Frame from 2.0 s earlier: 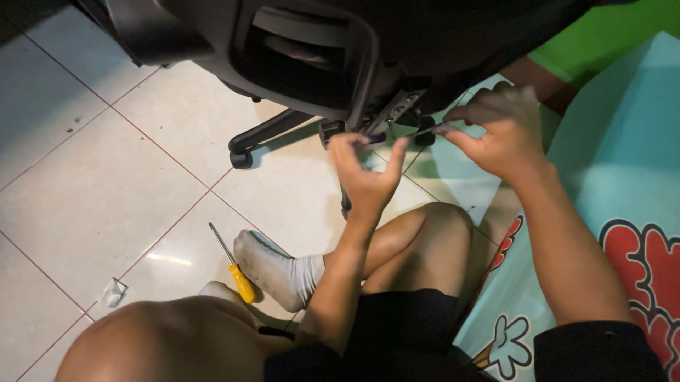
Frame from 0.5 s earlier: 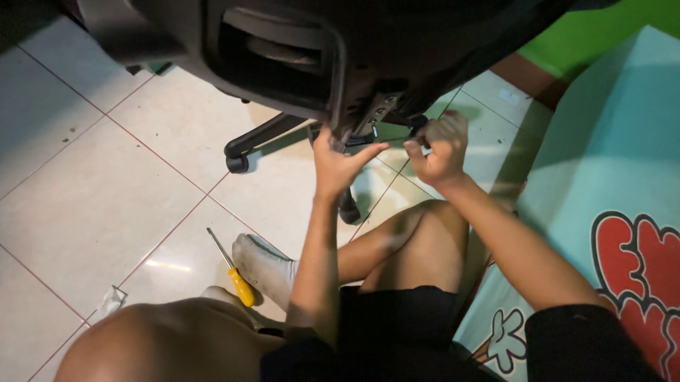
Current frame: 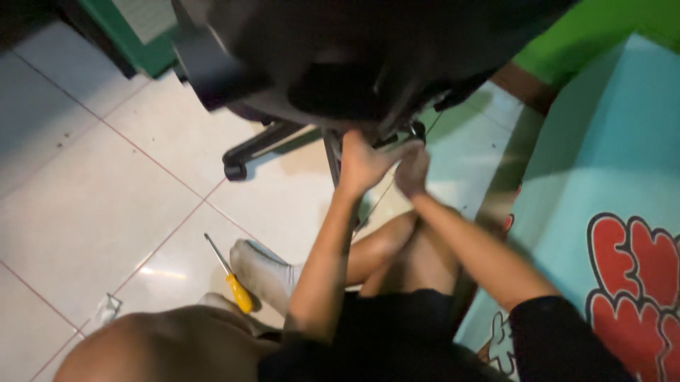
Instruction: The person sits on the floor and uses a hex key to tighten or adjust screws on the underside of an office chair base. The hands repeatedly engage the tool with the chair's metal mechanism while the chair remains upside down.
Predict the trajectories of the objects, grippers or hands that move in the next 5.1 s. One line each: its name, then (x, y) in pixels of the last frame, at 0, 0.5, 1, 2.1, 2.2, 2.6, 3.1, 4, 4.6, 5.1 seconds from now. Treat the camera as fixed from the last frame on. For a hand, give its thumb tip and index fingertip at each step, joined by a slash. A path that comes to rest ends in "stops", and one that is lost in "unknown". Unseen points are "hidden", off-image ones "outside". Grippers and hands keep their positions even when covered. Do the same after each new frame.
black office chair: (351, 64) (340, 52) (337, 46) (371, 56) (374, 61) (368, 69) (376, 45) (392, 39) (369, 29) outside
metal hex key: (402, 159) (409, 167) (414, 174) (414, 175) (418, 176) (418, 168) (426, 150) (482, 146) (487, 102) (474, 113)
left hand: (417, 145)/(396, 126) (412, 145)/(406, 134) (400, 144)/(391, 144) (408, 151)/(405, 137) (413, 151)/(404, 143) (394, 177)/(386, 194) (361, 179)/(365, 131) (431, 147)/(434, 128) (420, 141)/(416, 128) (393, 142)/(385, 129)
right hand: (409, 140)/(402, 147) (414, 163)/(393, 158) (404, 174)/(387, 175) (377, 198)/(361, 210) (377, 198)/(366, 214) (389, 213)/(388, 204) (364, 210)/(375, 196) (469, 153)/(492, 132) (544, 61)/(554, 30) (541, 19)/(501, 17)

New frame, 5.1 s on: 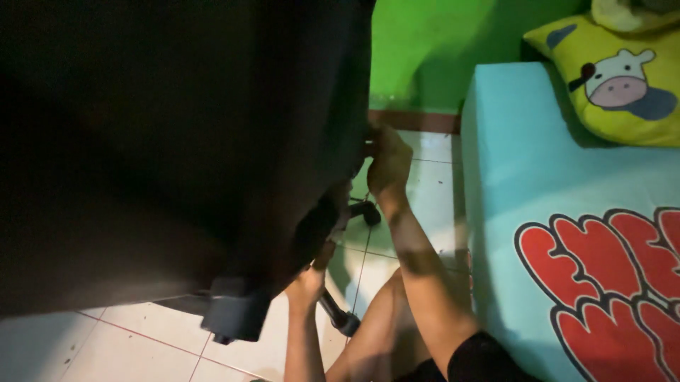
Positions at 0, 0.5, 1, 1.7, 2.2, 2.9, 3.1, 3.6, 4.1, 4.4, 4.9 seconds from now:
black office chair: (223, 154) (236, 161) (283, 160) (279, 186) (280, 201) (283, 202) (276, 203) (282, 202) (281, 202) (279, 186) (275, 192)
metal hex key: (362, 224) (344, 255) (324, 277) (296, 307) (327, 282) (337, 278) (337, 278) (340, 278) (348, 274) (354, 274) (343, 277)
left hand: (329, 251)/(320, 240) (282, 275)/(271, 259) (323, 260)/(306, 236) (329, 277)/(305, 235) (333, 274)/(306, 237) (341, 273)/(310, 240) (343, 275)/(313, 241) (330, 256)/(313, 240) (339, 262)/(323, 240) (342, 277)/(316, 239) (341, 268)/(312, 236)
right hand: (385, 125)/(361, 129) (340, 228)/(343, 187) (317, 350)/(299, 330) (309, 280)/(328, 292) (327, 273)/(357, 265) (341, 265)/(361, 259) (343, 282)/(362, 265) (355, 271)/(372, 268) (360, 280)/(389, 267) (368, 285)/(367, 253) (357, 274)/(381, 259)

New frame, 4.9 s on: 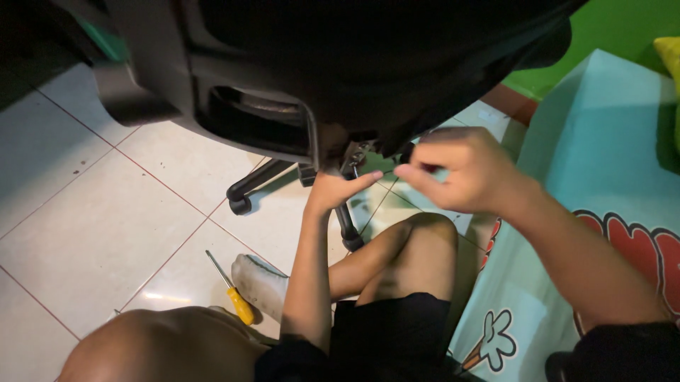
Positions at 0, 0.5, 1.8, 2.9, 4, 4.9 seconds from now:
black office chair: (340, 80) (332, 92) (336, 84) (348, 72) stops
metal hex key: (391, 171) (387, 174) (373, 187) (367, 188) (364, 186) (398, 186)
left hand: (377, 176)/(359, 139) (378, 181)/(353, 137) (363, 167)/(350, 140) (367, 167)/(360, 144) (364, 163)/(355, 143) (367, 169)/(354, 142)
right hand: (410, 169)/(433, 170) (396, 179)/(432, 176) (377, 191)/(386, 192) (370, 187)/(384, 196) (367, 185)/(382, 194) (407, 190)/(433, 190)

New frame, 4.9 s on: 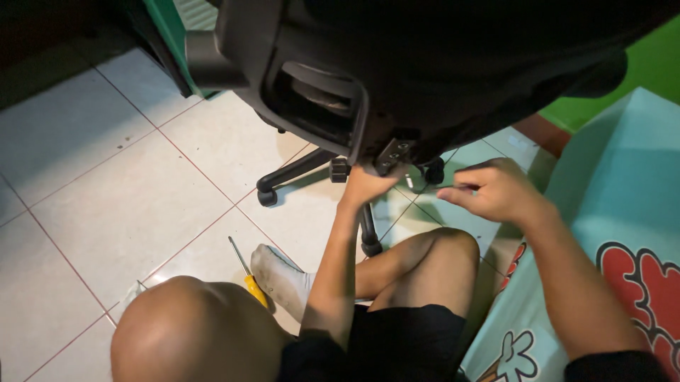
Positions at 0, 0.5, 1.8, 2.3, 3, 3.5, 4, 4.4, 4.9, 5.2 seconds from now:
black office chair: (398, 80) (401, 85) (385, 87) (377, 89) (380, 88) (384, 81) (383, 90) (380, 88) (389, 81) (385, 88)
metal hex key: (436, 190) (428, 177) (420, 178) (422, 175) (418, 177) (415, 178) (424, 180) (415, 185) (409, 180) (407, 183)
left hand: (405, 171)/(396, 144) (409, 183)/(386, 144) (399, 181)/(386, 147) (404, 182)/(380, 146) (403, 180)/(384, 143) (402, 181)/(381, 142) (413, 184)/(390, 145) (409, 181)/(388, 145) (404, 178)/(386, 142) (403, 180)/(387, 144)
right hand: (445, 195)/(470, 198) (430, 184)/(469, 192) (418, 182)/(454, 190) (419, 177)/(456, 182) (422, 180)/(453, 190) (428, 178)/(430, 186) (421, 191)/(420, 181) (406, 192)/(408, 189) (407, 190)/(409, 193) (408, 189)/(413, 194)

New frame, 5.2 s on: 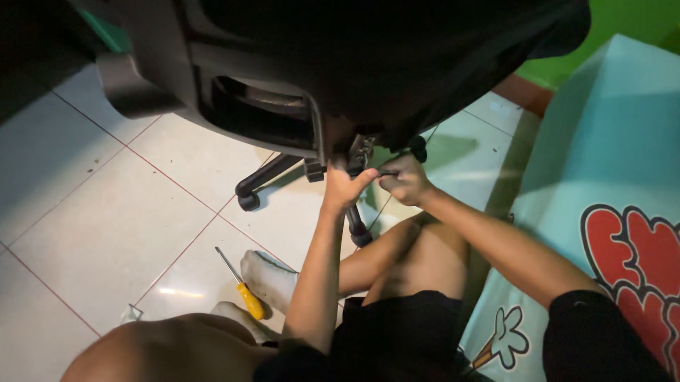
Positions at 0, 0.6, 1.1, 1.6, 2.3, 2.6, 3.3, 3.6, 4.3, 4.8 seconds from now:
black office chair: (340, 80) (326, 75) (317, 41) (316, 40) (324, 44) (330, 55) (336, 63) (334, 63) (327, 60) (329, 67)
metal hex key: (381, 173) (383, 172) (369, 177) (374, 173) (384, 188) (391, 174) (395, 167) (394, 166) (394, 160) (396, 156)
left hand: (375, 172)/(354, 136) (372, 173)/(355, 141) (360, 177)/(353, 146) (352, 177)/(344, 146) (359, 161)/(353, 146) (356, 175)/(327, 142) (377, 174)/(307, 152) (377, 170)/(306, 152) (374, 170)/(307, 151) (380, 167)/(311, 156)
right hand: (384, 179)/(389, 183) (382, 180)/(383, 182) (379, 186)/(383, 192) (376, 181)/(382, 181) (387, 195)/(425, 183) (393, 178)/(433, 176) (399, 171)/(443, 167) (399, 172)/(446, 168) (400, 168)/(445, 161) (395, 164)/(422, 161)

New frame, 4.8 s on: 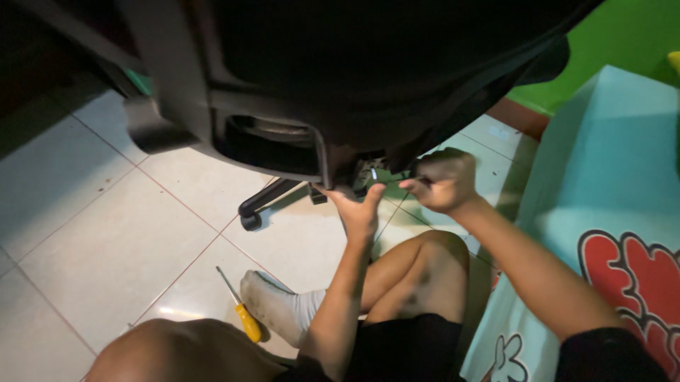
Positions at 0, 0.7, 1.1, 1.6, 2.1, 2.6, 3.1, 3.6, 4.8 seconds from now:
black office chair: (335, 95) (338, 47) (326, 48) (324, 36) (317, 34) (322, 45) (318, 67) (317, 67) (328, 77)
left hand: (382, 190)/(316, 178) (378, 199)/(313, 187) (383, 196)/(333, 177) (393, 189)/(375, 170) (352, 182)/(339, 168) (369, 184)/(321, 164) (365, 172)/(331, 161) (370, 181)/(300, 170) (388, 191)/(296, 174)
right hand: (397, 187)/(423, 185) (393, 184)/(416, 195) (396, 186)/(408, 194) (374, 199)/(381, 207) (397, 186)/(400, 194) (398, 181)/(401, 193) (397, 188)/(402, 199) (393, 188)/(412, 194) (417, 174)/(451, 160)

